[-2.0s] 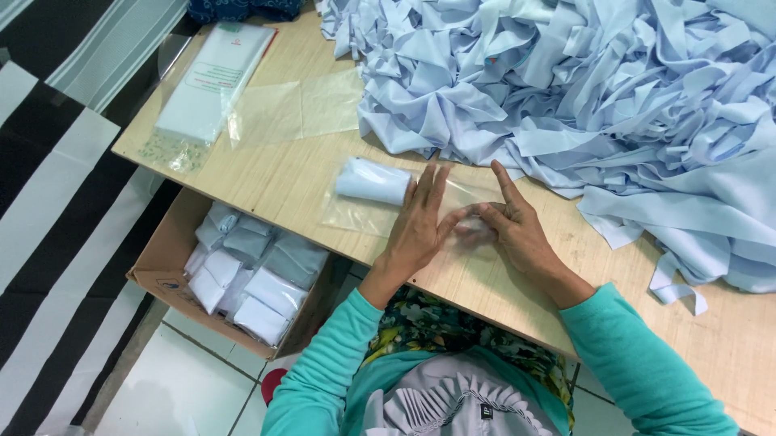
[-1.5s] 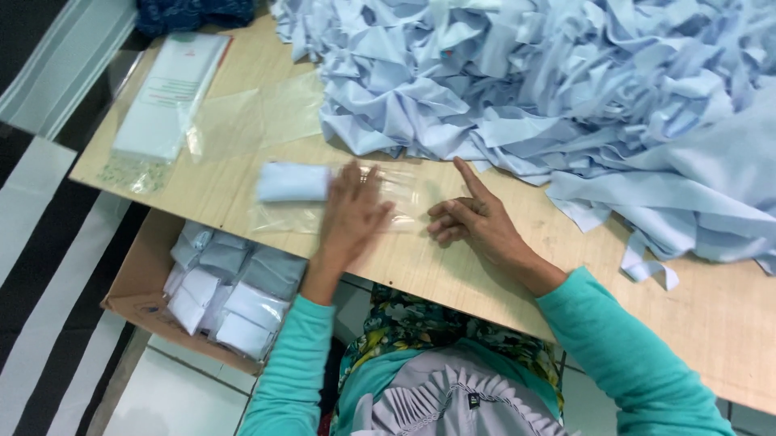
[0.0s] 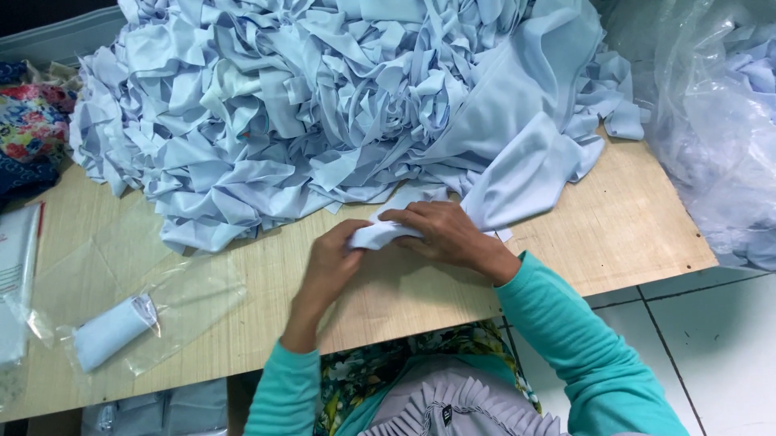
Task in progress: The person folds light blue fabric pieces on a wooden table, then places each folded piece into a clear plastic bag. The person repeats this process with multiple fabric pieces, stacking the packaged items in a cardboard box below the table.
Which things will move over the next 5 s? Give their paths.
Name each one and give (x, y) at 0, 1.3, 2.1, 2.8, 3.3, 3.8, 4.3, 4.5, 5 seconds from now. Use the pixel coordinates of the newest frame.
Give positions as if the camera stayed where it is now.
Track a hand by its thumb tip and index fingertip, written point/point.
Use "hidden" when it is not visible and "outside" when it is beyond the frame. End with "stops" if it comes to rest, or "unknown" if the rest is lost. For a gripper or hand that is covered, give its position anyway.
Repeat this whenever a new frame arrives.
long light blue fabric piece: (485, 194) (334, 293) (335, 293) (306, 314) (360, 303) (373, 296) (378, 286) (379, 288) (365, 290)
left hand: (367, 248)/(372, 226) (184, 320)/(186, 338) (176, 343)/(183, 320) (150, 353)/(148, 326) (355, 304)/(345, 260) (311, 274)/(296, 266) (303, 252)/(287, 228) (301, 255)/(282, 233) (321, 290)/(312, 272)
right hand: (396, 236)/(381, 213) (462, 227)/(467, 219) (490, 236)/(491, 197) (452, 264)/(443, 252) (439, 247)/(433, 223) (441, 247)/(439, 241) (446, 211)/(436, 200) (437, 219)/(437, 214) (418, 247)/(419, 241)

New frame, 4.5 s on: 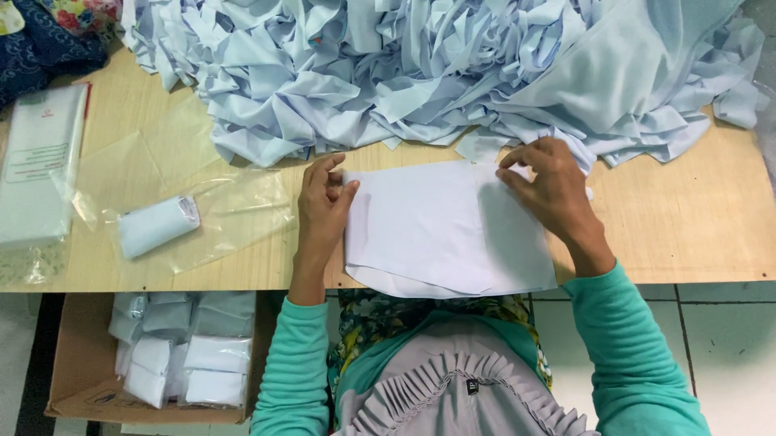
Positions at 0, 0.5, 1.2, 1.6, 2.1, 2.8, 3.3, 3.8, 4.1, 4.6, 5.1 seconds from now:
long light blue fabric piece: (445, 230) (430, 230) (443, 229) (453, 232) (442, 293) stops
light blue fabric piece with curved edge: hidden hidden hidden (663, 128) (671, 128) (644, 97) (649, 95) (607, 174) (580, 178) (460, 203) (466, 254)
left hand: (355, 184)/(341, 156) (369, 224)/(363, 204) (366, 231)/(354, 208) (395, 215)/(392, 194) (462, 187)/(465, 166) (565, 68)/(560, 52) (622, 133)/(624, 128) (604, 251)/(606, 253) (533, 194)/(546, 185) (391, 216)/(390, 177) (289, 250)/(298, 228)
right hand: (506, 173)/(507, 167) (478, 199)/(480, 194) (536, 170)/(538, 161) (595, 118)/(601, 123) (607, 118)/(608, 123) (601, 117)/(601, 123) (681, 83)/(662, 95) (651, 105)/(702, 76) (640, 134)/(648, 79) (590, 129)/(594, 118) (637, 190)/(637, 197)

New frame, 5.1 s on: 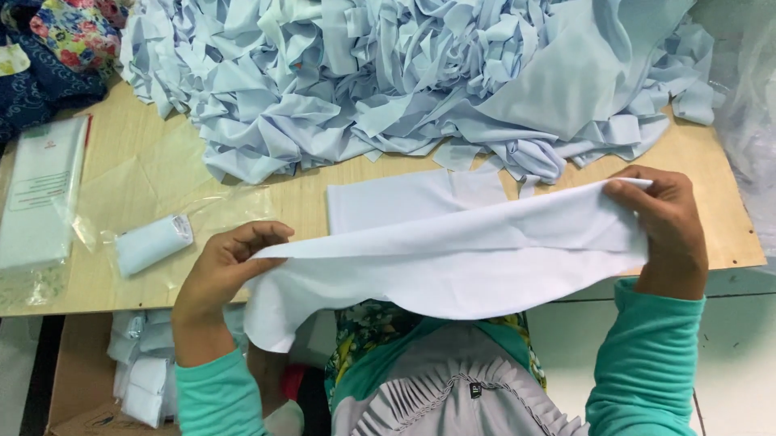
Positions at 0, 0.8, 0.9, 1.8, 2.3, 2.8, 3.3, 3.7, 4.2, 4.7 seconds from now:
light blue fabric piece with curved edge: (449, 254) (432, 231) (432, 232) (373, 238) (362, 232) (359, 228) (381, 230) (428, 228) (421, 227) (422, 227)
narrow light blue fabric strip: (527, 188) hidden hidden hidden hidden (557, 172) (545, 173) (586, 196) stops
left hand: (281, 257)/(288, 237) (292, 239)/(287, 215) (282, 241)/(275, 217) (212, 241)/(209, 221) (192, 223)/(202, 197) (181, 202)/(193, 176) (222, 196)/(233, 168) (424, 177)/(437, 150) (313, 197)/(323, 181) (343, 224)/(346, 211)
right hand: (606, 187)/(608, 194) (570, 200)/(572, 191) (579, 194)/(577, 190) (503, 200)/(494, 158) (496, 209)/(501, 180) (558, 186)/(553, 166) (545, 177)/(540, 169) (502, 169)/(475, 163) (471, 221)/(461, 194) (472, 233)/(464, 202)

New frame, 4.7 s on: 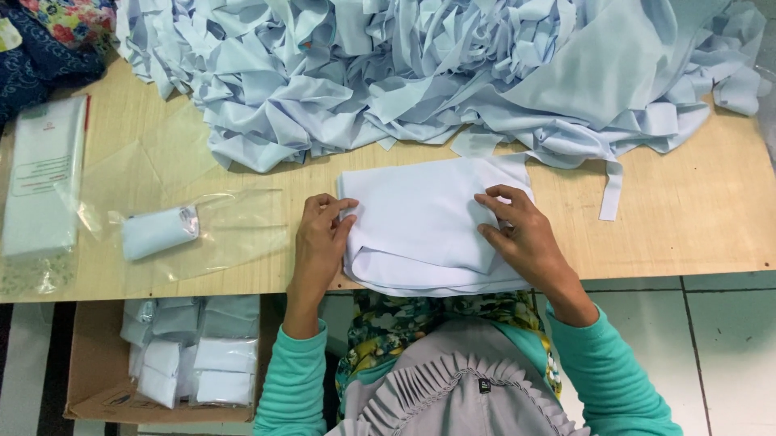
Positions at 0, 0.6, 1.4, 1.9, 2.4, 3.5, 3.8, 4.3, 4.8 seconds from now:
long light blue fabric piece: (443, 289) (437, 288) (434, 285) (436, 273) (437, 251) (441, 226) (443, 220) stops
left hand: (351, 217)/(354, 204) (378, 268)/(380, 244) (368, 276)/(375, 262) (363, 267)/(368, 260) (362, 265)/(365, 255) (347, 227)/(354, 228) (346, 222)/(351, 217) (349, 216)/(346, 209) (426, 254)/(428, 241)
right hand: (486, 229)/(479, 196) (480, 258)/(475, 224) (481, 286)/(464, 252) (490, 274)/(479, 262) (492, 243)/(495, 250) (526, 212)/(528, 183) (522, 205)/(528, 180) (517, 199)/(531, 174) (519, 198)/(539, 177)

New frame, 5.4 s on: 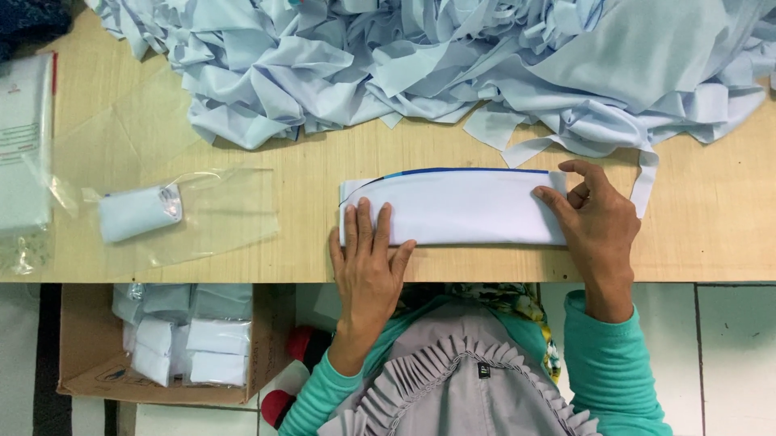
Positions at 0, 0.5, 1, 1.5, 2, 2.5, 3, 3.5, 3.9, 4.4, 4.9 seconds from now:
long light blue fabric piece: (452, 208) (452, 209) (451, 204) (461, 246) (453, 229) (448, 220) (415, 220) (405, 215) stops
light blue fabric piece with curved edge: (452, 205) (452, 206) (451, 201) (461, 246) (453, 229) (448, 220) (415, 220) (405, 215) stops
left hand: (413, 244)/(386, 206) (426, 252)/(410, 208) (373, 234)/(388, 213) (344, 218)/(351, 206) (354, 219)/(352, 205) (354, 233)/(345, 229) (386, 307)/(397, 275) (400, 313)/(404, 276) (401, 310)/(407, 275) (418, 351)/(405, 290) (412, 309)/(418, 295)
right hand: (539, 190)/(565, 172) (541, 199)/(548, 182) (501, 232)/(489, 218) (549, 218)/(539, 203) (529, 193)/(527, 177) (524, 161)/(522, 144) (393, 118)/(395, 113) (383, 196)/(381, 175) (427, 325)/(428, 301) (444, 310)/(440, 303) (445, 300)/(445, 294)

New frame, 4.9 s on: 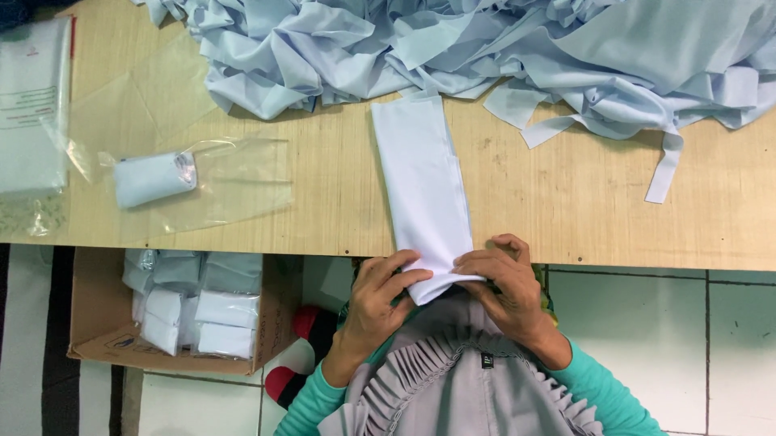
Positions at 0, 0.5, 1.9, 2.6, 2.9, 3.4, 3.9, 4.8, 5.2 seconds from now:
long light blue fabric piece: (423, 194) (422, 193) (421, 191) (421, 182) (422, 179) (421, 179) (422, 178) (426, 185) (426, 185)
light blue fabric piece with curved edge: (423, 194) (422, 193) (421, 191) (421, 182) stops
left hand: (423, 286)/(430, 272) (414, 258)/(412, 250) (424, 269)/(435, 256) (414, 228)/(407, 211) (415, 215)/(412, 204) (420, 218)/(432, 210) (427, 240)/(420, 214) (420, 237)/(418, 215) (417, 203)/(406, 186)
right hand: (456, 278)/(457, 272) (457, 246)/(458, 239) (454, 264)/(448, 251) (450, 219)/(452, 212) (450, 212)/(456, 204) (450, 208)/(456, 203) (445, 236)/(452, 208) (457, 228)/(453, 213) (454, 202)/(454, 185)

